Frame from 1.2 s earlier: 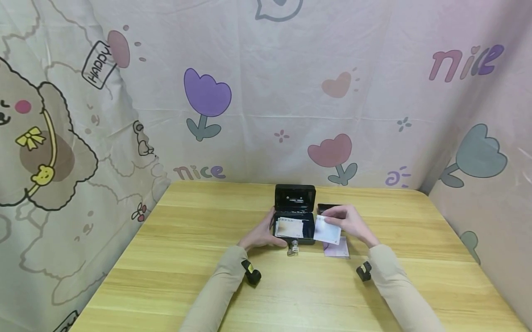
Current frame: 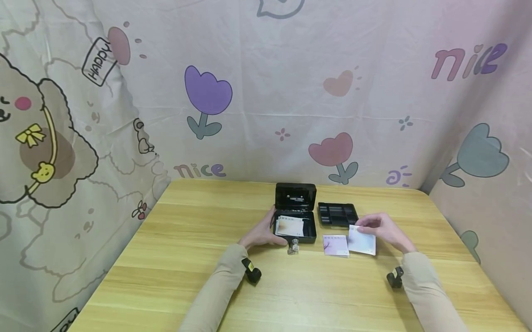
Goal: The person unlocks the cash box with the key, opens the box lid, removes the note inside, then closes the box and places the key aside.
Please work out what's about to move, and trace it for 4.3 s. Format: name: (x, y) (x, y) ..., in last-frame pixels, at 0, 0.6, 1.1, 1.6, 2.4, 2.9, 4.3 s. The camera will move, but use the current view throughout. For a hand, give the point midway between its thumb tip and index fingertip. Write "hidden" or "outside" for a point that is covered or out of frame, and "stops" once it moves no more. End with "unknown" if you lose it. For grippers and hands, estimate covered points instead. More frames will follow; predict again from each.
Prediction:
right hand: (354, 230) (355, 236) (356, 240) (355, 242) (354, 241) (352, 235) (301, 218)

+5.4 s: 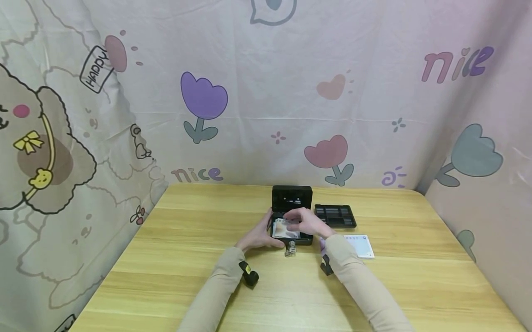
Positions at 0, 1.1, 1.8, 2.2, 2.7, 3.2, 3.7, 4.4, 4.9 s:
folded orange-brown banknote: (287, 230) (286, 230) (286, 228) (287, 228) (289, 223) (294, 219) (311, 221) (337, 226) (356, 229)
right hand: (280, 225) (280, 225) (281, 220) (282, 221) (285, 215) (292, 210) (308, 212) (336, 217) (355, 219)

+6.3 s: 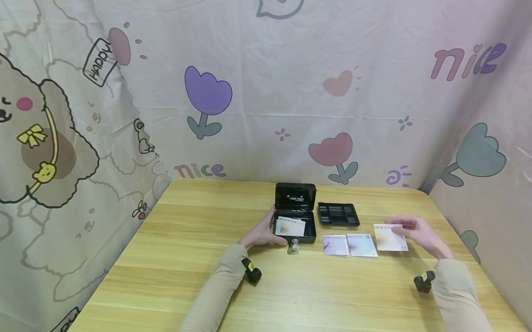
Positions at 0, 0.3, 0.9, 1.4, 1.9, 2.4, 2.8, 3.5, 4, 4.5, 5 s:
right hand: (387, 227) (387, 231) (387, 238) (386, 239) (385, 241) (385, 241) (385, 239) (368, 224) (346, 222) (322, 220) (304, 219)

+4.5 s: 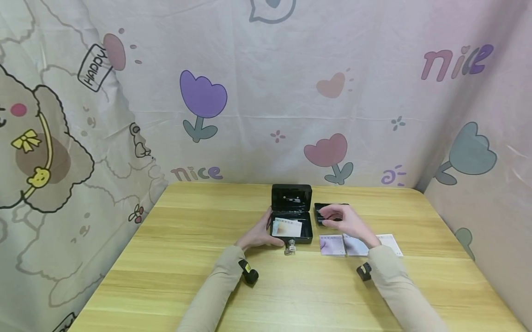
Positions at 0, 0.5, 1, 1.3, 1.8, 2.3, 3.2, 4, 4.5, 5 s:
right hand: (317, 220) (300, 219) (286, 223) (284, 224) (283, 224) (282, 223) (283, 222) (285, 221) (285, 221) (290, 215)

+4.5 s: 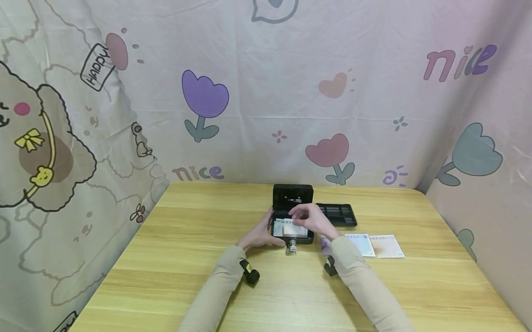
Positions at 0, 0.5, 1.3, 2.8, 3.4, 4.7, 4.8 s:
folded orange-brown banknote: (295, 228) (298, 224) (332, 225) (388, 237) (407, 240) (413, 245) (413, 245)
right hand: (287, 221) (291, 215) (324, 213) (382, 226) (401, 230) (406, 238) (405, 238)

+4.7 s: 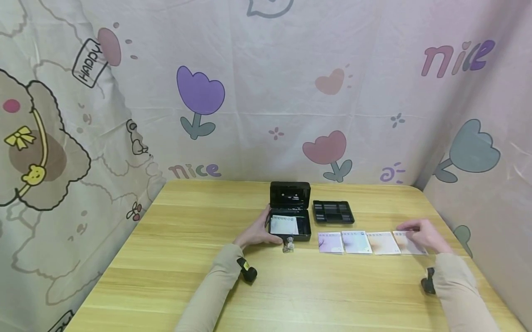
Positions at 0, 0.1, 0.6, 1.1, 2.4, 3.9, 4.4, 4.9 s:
right hand: (403, 235) (402, 235) (401, 235) (397, 229) (326, 217) (278, 221) stops

